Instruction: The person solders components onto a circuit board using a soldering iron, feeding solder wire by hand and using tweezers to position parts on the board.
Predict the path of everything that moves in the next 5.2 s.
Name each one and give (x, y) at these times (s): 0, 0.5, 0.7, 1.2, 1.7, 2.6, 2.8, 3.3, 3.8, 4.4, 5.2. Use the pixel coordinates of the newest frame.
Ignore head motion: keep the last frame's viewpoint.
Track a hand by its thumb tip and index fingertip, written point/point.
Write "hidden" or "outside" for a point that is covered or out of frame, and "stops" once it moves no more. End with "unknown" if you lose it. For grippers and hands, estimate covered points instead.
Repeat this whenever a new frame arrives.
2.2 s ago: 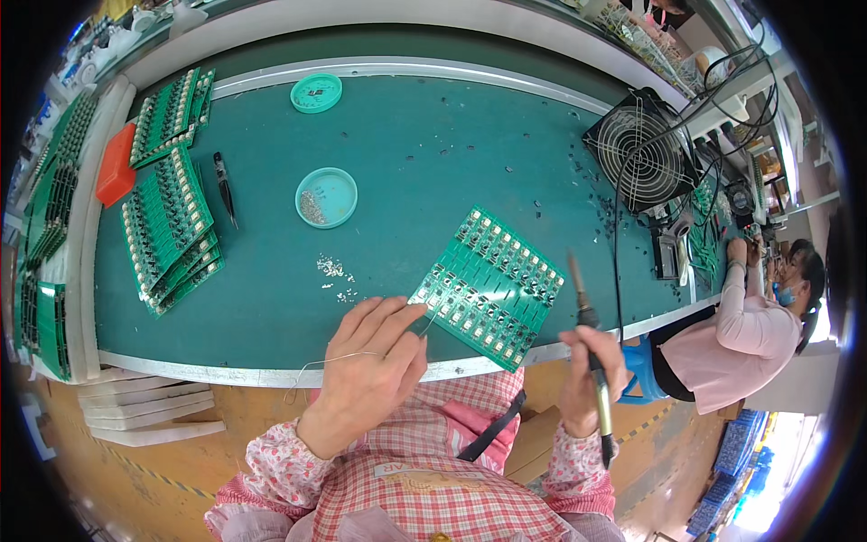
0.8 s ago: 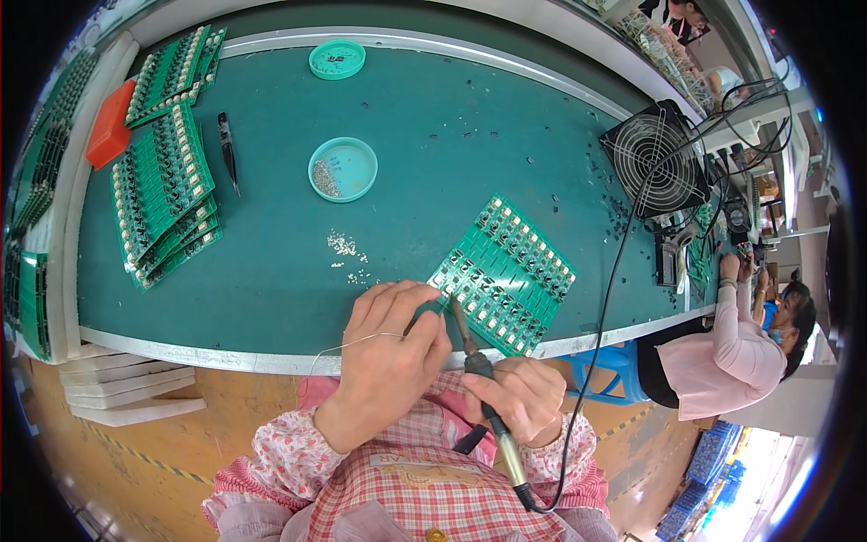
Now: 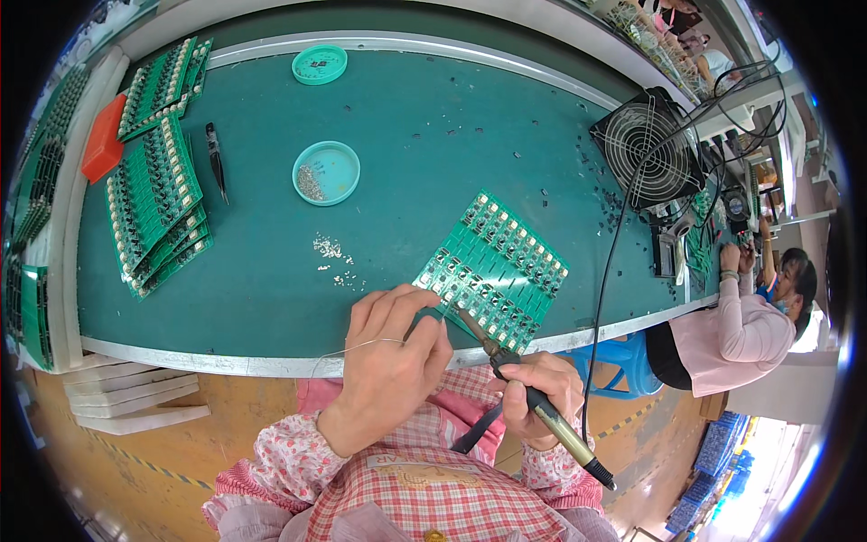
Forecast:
soldering iron: (530, 394) (511, 398) (493, 403) (570, 359) (569, 312) (554, 360) (547, 360) (504, 401) (556, 394) (538, 394) (553, 398)
right hand: (496, 376)/(509, 367) (485, 378)/(489, 371) (475, 385)/(475, 378) (547, 345)/(550, 341) (548, 294)/(543, 301) (531, 343)/(534, 338) (515, 349)/(523, 342) (482, 382)/(485, 374) (525, 378)/(538, 369) (505, 375)/(518, 367) (518, 378)/(524, 371)

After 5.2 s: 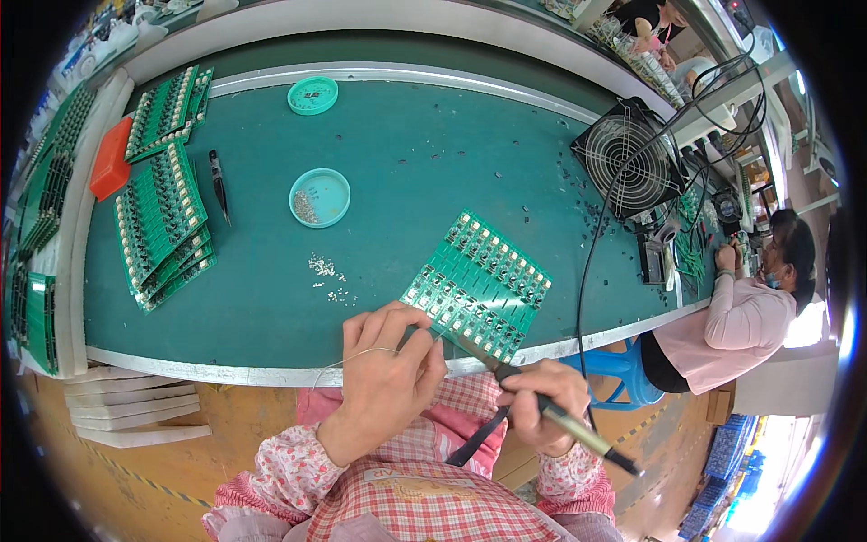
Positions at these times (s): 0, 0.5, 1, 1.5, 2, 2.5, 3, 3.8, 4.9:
soldering iron: (539, 402) (550, 355) (485, 416) (558, 357) (552, 345) (559, 367) (685, 298) (511, 385) (537, 405)
solder wire: (367, 351) (372, 349) (373, 350) (372, 349) (377, 347) (370, 347) (355, 344) (416, 378) (381, 375)
left hand: (431, 349)/(422, 354) (435, 346)/(426, 352) (433, 346)/(425, 351) (433, 346)/(427, 344) (435, 344)/(430, 338) (428, 343)/(425, 338) (416, 339)/(416, 334) (460, 391)/(459, 381) (435, 367)/(430, 370)
right hand: (504, 385)/(508, 377) (528, 340)/(525, 341) (459, 407)/(467, 394) (533, 347)/(533, 347) (524, 328)/(522, 334) (521, 351)/(526, 349) (678, 279)/(677, 269) (501, 404)/(494, 383) (507, 394)/(520, 383)

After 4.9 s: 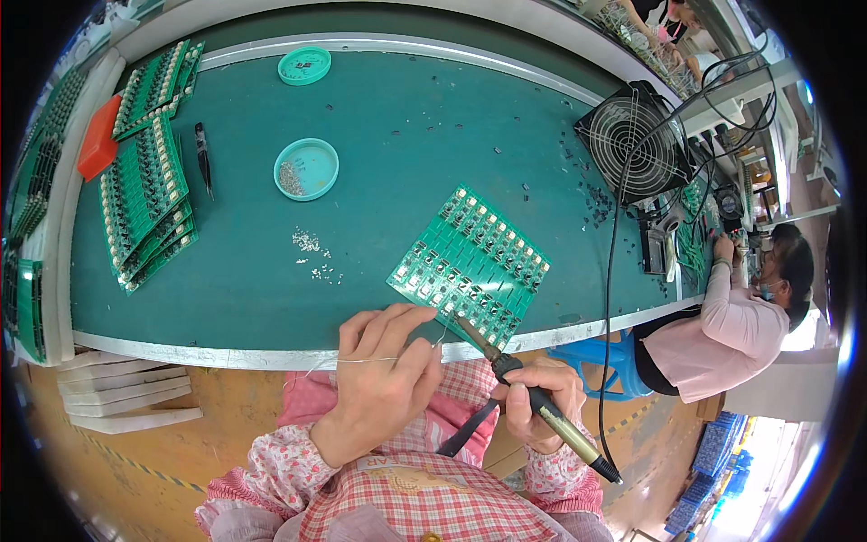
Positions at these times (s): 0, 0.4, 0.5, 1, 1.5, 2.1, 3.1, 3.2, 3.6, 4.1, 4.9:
soldering iron: (534, 397) (521, 402) (497, 412) (501, 408) (566, 342) (568, 333) (538, 401) (535, 401) (492, 416) (547, 415) (533, 413)
solder wire: (368, 359) (370, 359) (371, 358) (369, 357) (370, 349) (372, 344) (380, 350) (380, 349) (378, 349) (385, 354) (390, 350)
left hand: (427, 352)/(421, 355) (430, 350)/(423, 353) (430, 350)/(422, 354) (427, 349)/(421, 352) (432, 345)/(424, 351) (434, 342)/(426, 345) (441, 349)/(432, 357) (441, 349)/(432, 357) (440, 349)/(432, 354) (445, 355)/(436, 361) (453, 352)/(441, 360)
right hand: (502, 383)/(517, 373) (490, 386)/(504, 379) (474, 397)/(481, 389) (476, 398)/(479, 391) (555, 326)/(551, 326) (542, 316)/(544, 322) (508, 387)/(522, 381) (506, 388)/(518, 382) (476, 405)/(478, 400) (522, 405)/(532, 399) (507, 400)/(518, 395)

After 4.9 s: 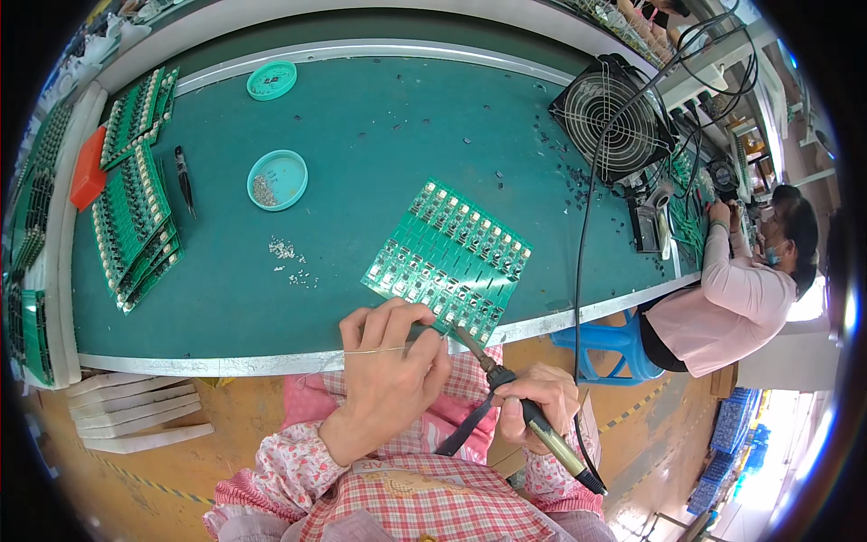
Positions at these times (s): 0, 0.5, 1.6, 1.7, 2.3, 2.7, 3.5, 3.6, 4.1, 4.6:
soldering iron: (523, 405) (488, 418) (491, 416) (506, 413) (539, 409) (532, 405) (514, 391) (508, 390) (543, 410) (531, 408)
solder wire: (374, 350) (376, 350) (375, 344) (374, 344) (387, 354) (389, 352) (411, 399) (402, 389) (376, 368) (379, 367)
left hand: (438, 347)/(426, 356) (437, 349)/(428, 353) (435, 344)/(429, 345) (432, 345)/(427, 346) (446, 352)/(440, 350) (446, 350)/(442, 343) (459, 401)/(453, 399) (459, 404)/(448, 401) (438, 367)/(426, 382) (441, 363)/(431, 375)
right hand: (496, 393)/(504, 387) (471, 410)/(472, 404) (477, 401)/(478, 402) (485, 404)/(488, 402) (515, 401)/(523, 394) (507, 396)/(515, 390) (487, 402)/(491, 385) (480, 405)/(483, 389) (516, 402)/(532, 393) (504, 398)/(517, 393)

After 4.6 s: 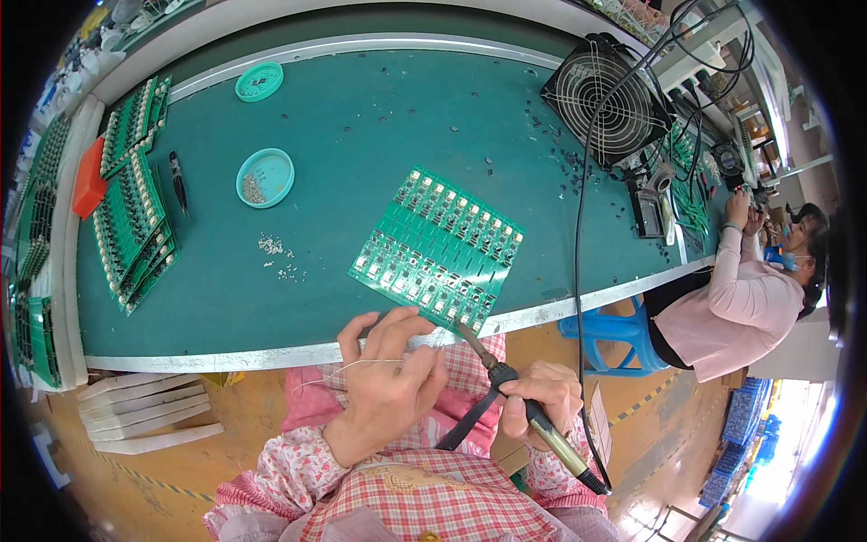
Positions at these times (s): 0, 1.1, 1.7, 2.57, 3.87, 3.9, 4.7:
soldering iron: (526, 401) (691, 247) (583, 326) (561, 327) (499, 421) (495, 421) (522, 412)
solder wire: (371, 360) (378, 326) (354, 346) (360, 343) (369, 349) stops
left hand: (434, 356)/(423, 368) (444, 334)/(426, 342) (419, 347)/(406, 356) (421, 345)/(410, 355) (430, 352)/(423, 358) (430, 352)/(423, 358) (433, 352)/(428, 354)
right hand: (498, 390)/(510, 385) (680, 211)/(683, 201) (575, 315)/(571, 313) (531, 317)/(540, 315) (481, 404)/(485, 402) (479, 407)/(481, 405) (499, 396)/(510, 393)

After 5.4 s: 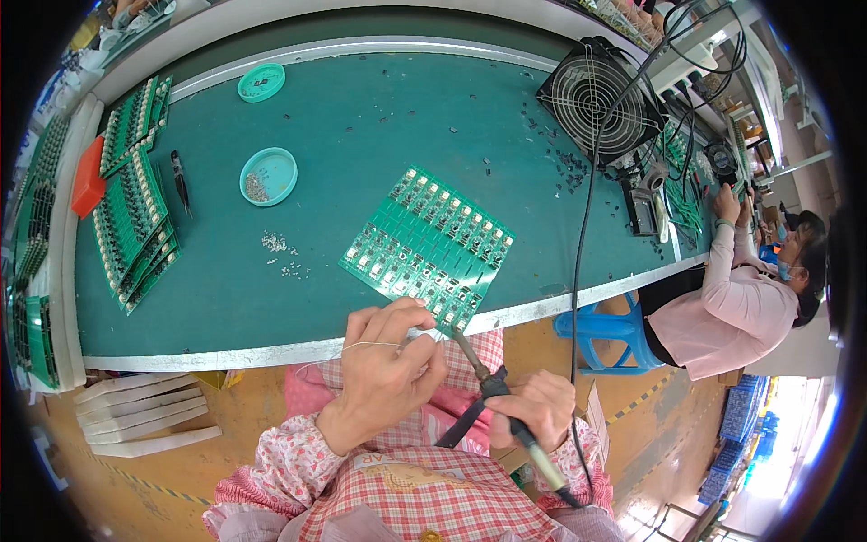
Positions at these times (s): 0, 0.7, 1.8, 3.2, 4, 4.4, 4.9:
soldering iron: (509, 413) (568, 339) (582, 345) (516, 416) (545, 404) (529, 415) (560, 325)
right hand: (490, 406)/(495, 396) (556, 323)/(546, 325) (580, 329)/(567, 332) (490, 411)/(504, 399) (520, 395)/(529, 387) (510, 406)/(519, 401) (536, 313)/(548, 298)

